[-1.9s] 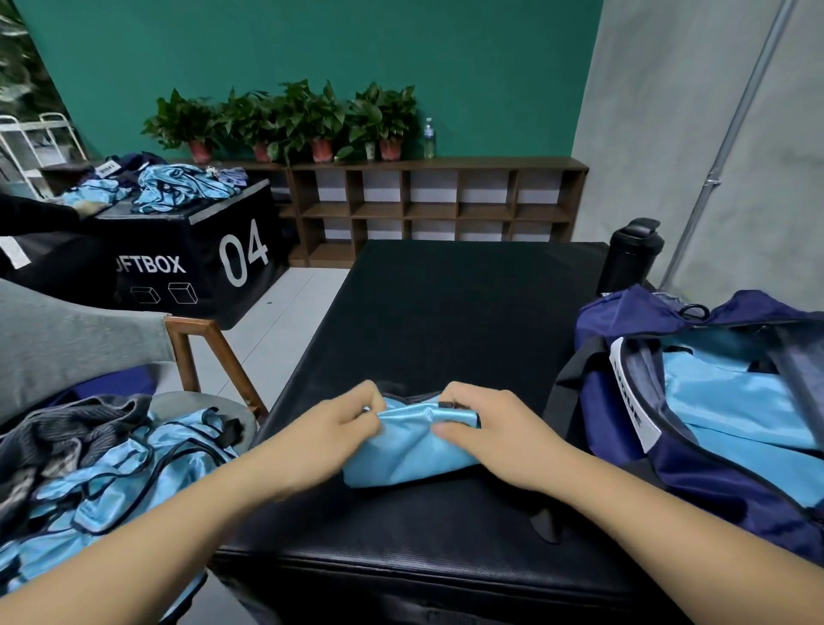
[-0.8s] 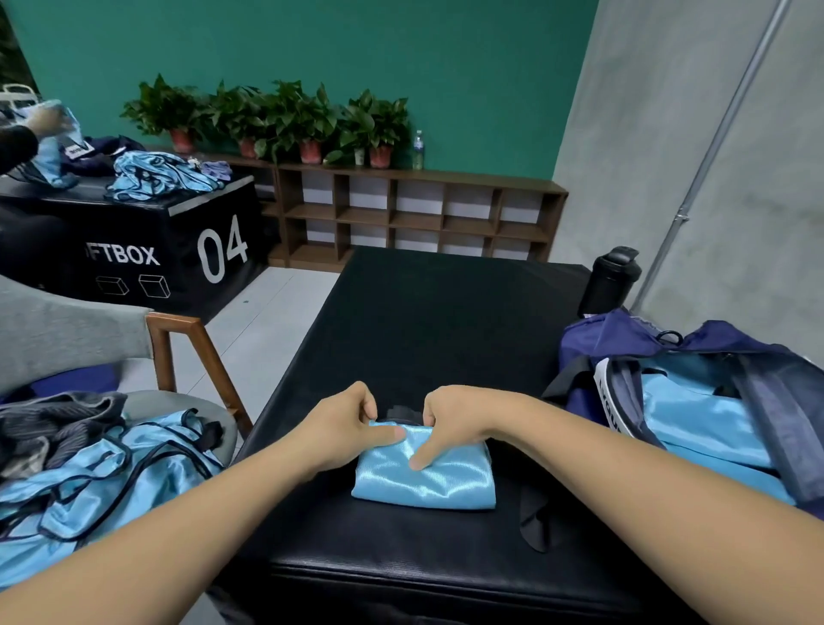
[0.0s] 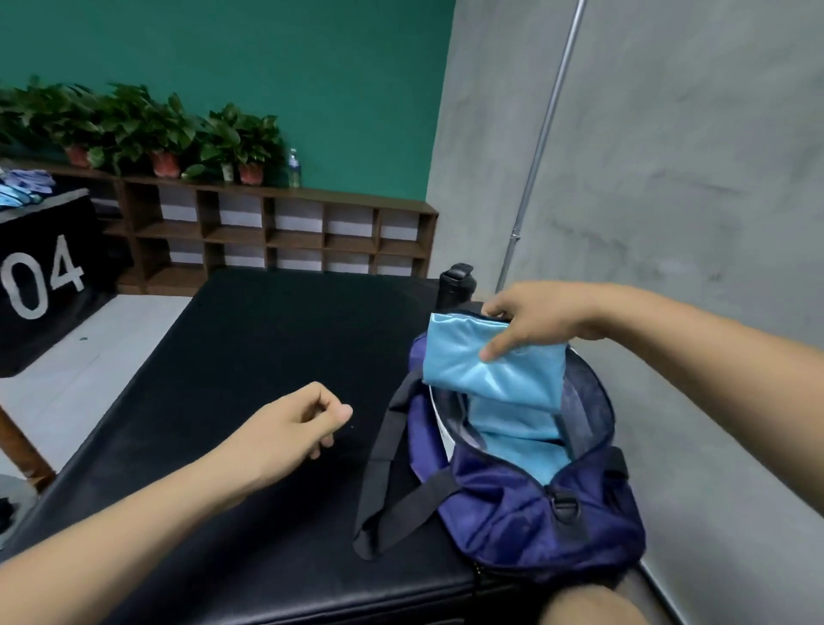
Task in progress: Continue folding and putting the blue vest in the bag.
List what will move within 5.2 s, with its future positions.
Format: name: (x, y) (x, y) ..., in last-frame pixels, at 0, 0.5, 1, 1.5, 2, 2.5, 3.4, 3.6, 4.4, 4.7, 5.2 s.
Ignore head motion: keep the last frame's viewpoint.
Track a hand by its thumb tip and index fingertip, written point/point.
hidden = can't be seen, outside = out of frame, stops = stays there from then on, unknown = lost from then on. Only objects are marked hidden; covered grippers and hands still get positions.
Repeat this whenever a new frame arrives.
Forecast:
folded light blue vest: (494, 361) (545, 435) (560, 442) (557, 443) (544, 445) stops
purple duffel bag: (525, 457) (525, 457) (523, 458) (534, 453) (536, 456) (524, 453) (539, 449) (532, 456) (431, 418) stops
left hand: (348, 406)/(338, 423) (469, 467)/(485, 445) (535, 453)/(548, 431) (558, 464)/(573, 455) (454, 428)/(471, 425) (382, 452)/(385, 440) (440, 387)/(464, 400) (417, 388)/(439, 406) (166, 437)/(183, 446) outside outside
right hand: (480, 358)/(506, 343) (527, 438)/(520, 432) (569, 384)/(590, 371) (606, 387)/(619, 404) (534, 380)/(558, 389) (447, 418)/(465, 422) (477, 370)/(505, 376) (466, 395)/(494, 399) (200, 458)/(200, 448) (98, 514)/(95, 503) (93, 525)/(93, 528)

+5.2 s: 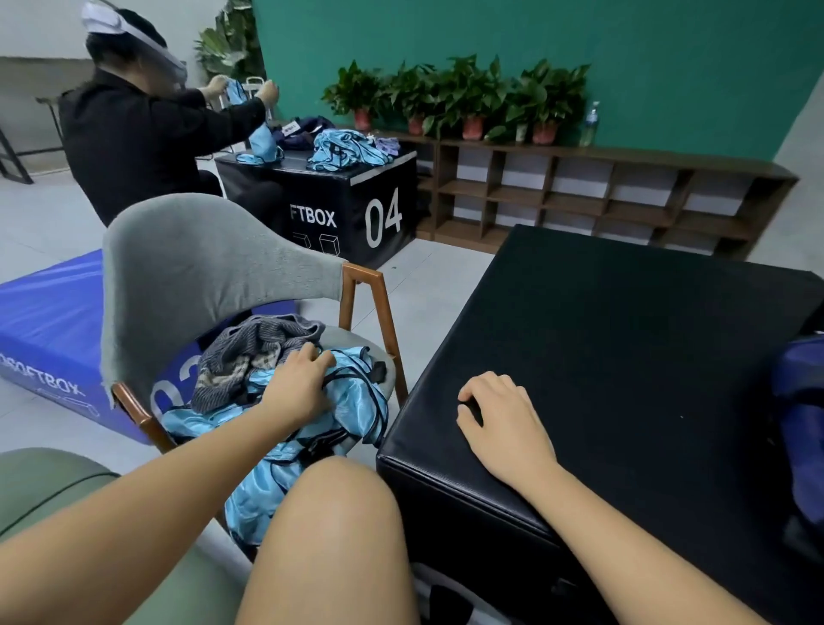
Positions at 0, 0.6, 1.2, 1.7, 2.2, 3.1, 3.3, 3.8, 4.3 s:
light blue vest with black trim: (337, 399) (309, 394) (300, 360) (311, 320) (377, 279) (613, 383) (615, 405) (564, 498) (563, 516)
left hand: (326, 408)/(325, 371) (271, 332)/(262, 346) (277, 216)/(283, 240) (302, 84)/(311, 87) outside (446, 387)/(428, 391) (413, 338)/(407, 354) (474, 278)/(466, 298) (638, 289)/(651, 299)
right hand: (465, 404)/(465, 406) (468, 405)/(466, 407) (433, 396)/(440, 378) (353, 333)/(399, 290) (457, 191)/(464, 211) outside outside outside (548, 429)/(588, 446)

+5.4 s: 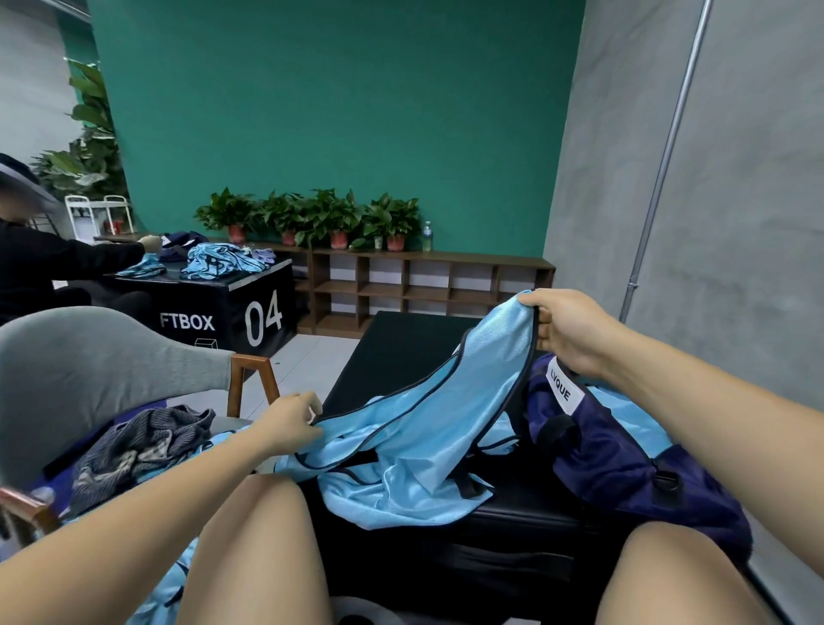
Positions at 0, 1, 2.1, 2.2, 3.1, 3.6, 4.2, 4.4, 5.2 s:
light blue vest with black trim: (425, 432) (428, 379) (456, 218) (462, 243) (417, 429) (417, 440) (414, 453) (415, 435) (415, 422)
left hand: (314, 432)/(317, 416) (292, 159)/(298, 164) outside outside (341, 281)/(340, 282) (350, 309)/(349, 312) (363, 336)/(361, 337) (362, 315)/(362, 316) (362, 291)/(360, 293)
right hand: (519, 302)/(509, 309) (607, 142)/(598, 150) outside outside (515, 297)/(514, 302) (497, 322)/(508, 325) (490, 341)/(496, 345) (492, 321)/(494, 324) (497, 302)/(499, 302)

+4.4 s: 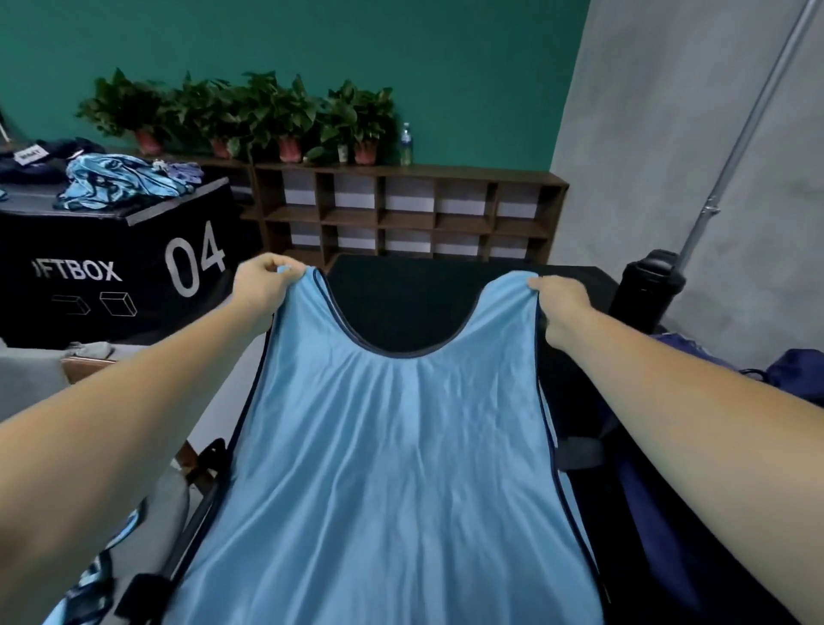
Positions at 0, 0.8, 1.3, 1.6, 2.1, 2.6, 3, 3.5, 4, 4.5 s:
light blue vest with black trim: (399, 477) (399, 482) (401, 544) outside outside outside outside outside outside outside
left hand: (300, 275)/(300, 276) (282, 237)/(278, 242) (235, 296)/(233, 306) (180, 458)/(180, 461) outside outside (272, 614)/(251, 609) (296, 621)/outside outside (271, 609)/outside
right hand: (526, 281)/(527, 284) (550, 253)/(548, 251) (611, 312)/(603, 310) (681, 494)/(691, 497) outside outside outside outside outside outside

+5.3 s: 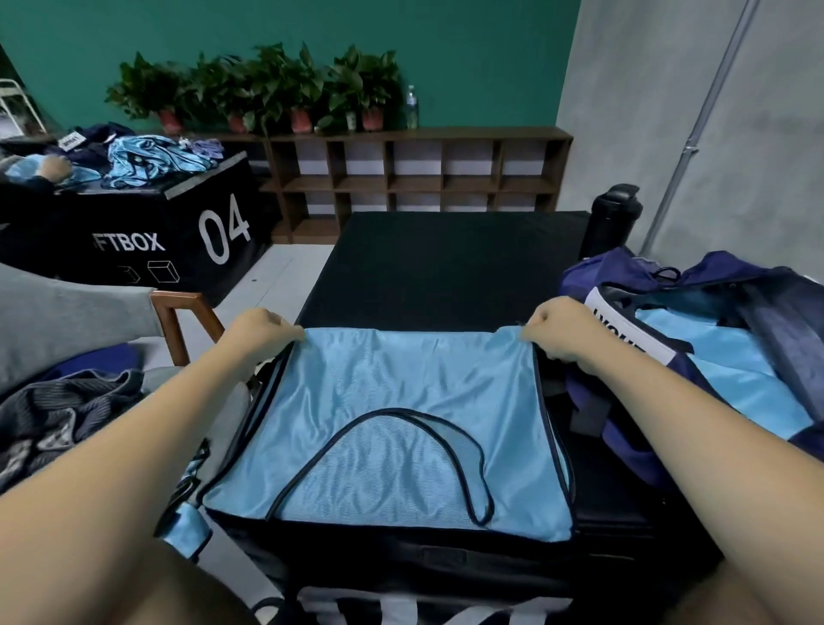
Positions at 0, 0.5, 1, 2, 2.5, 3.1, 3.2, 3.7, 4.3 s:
light blue vest with black trim: (402, 425) (398, 425) (401, 426) (353, 422) (405, 421) (439, 428) (442, 430) (447, 429) (439, 437)
left hand: (304, 338)/(287, 351) (295, 344)/(266, 357) (298, 387)/(268, 383) (264, 388)/(240, 381) (376, 340)/(372, 326) (493, 357)/(490, 348) (489, 359)/(491, 354) (428, 498)/(429, 452) (343, 503)/(359, 492)
right hand: (527, 333)/(533, 342) (520, 353)/(541, 359) (476, 403)/(479, 386) (460, 425)/(457, 400) (481, 403)/(463, 395) (486, 345)/(491, 377) (487, 340)/(501, 367) (484, 406)/(506, 392) (483, 419)/(482, 410)

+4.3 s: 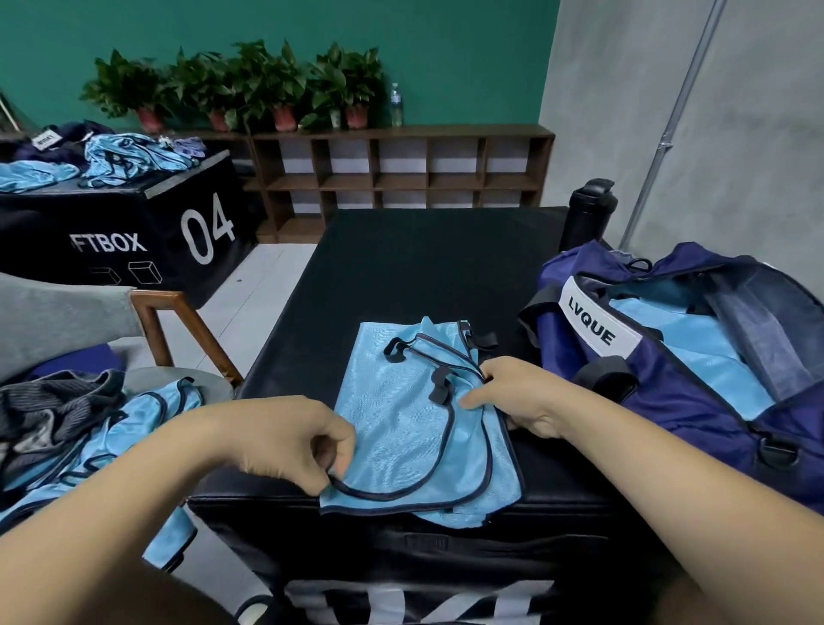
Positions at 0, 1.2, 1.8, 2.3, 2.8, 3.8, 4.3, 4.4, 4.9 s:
light blue vest with black trim: (418, 425) (391, 422) (364, 401) (372, 392) (373, 388) (370, 398) (351, 394) (351, 396) (375, 389)
left hand: (325, 491)/(340, 481) (334, 382)/(313, 388) (390, 388)/(368, 386) (378, 436)/(372, 415) (347, 449)/(366, 418) (295, 390)/(276, 394) (288, 379)/(258, 376) (287, 381)/(260, 378) (344, 344)/(346, 325)
right hand: (463, 408)/(463, 400) (465, 373)/(469, 323) (451, 340)/(410, 319) (494, 373)/(472, 369) (447, 436)/(427, 392) (441, 411)/(449, 398) (428, 431)/(434, 407) (428, 431)/(433, 407) (430, 438)/(437, 410)

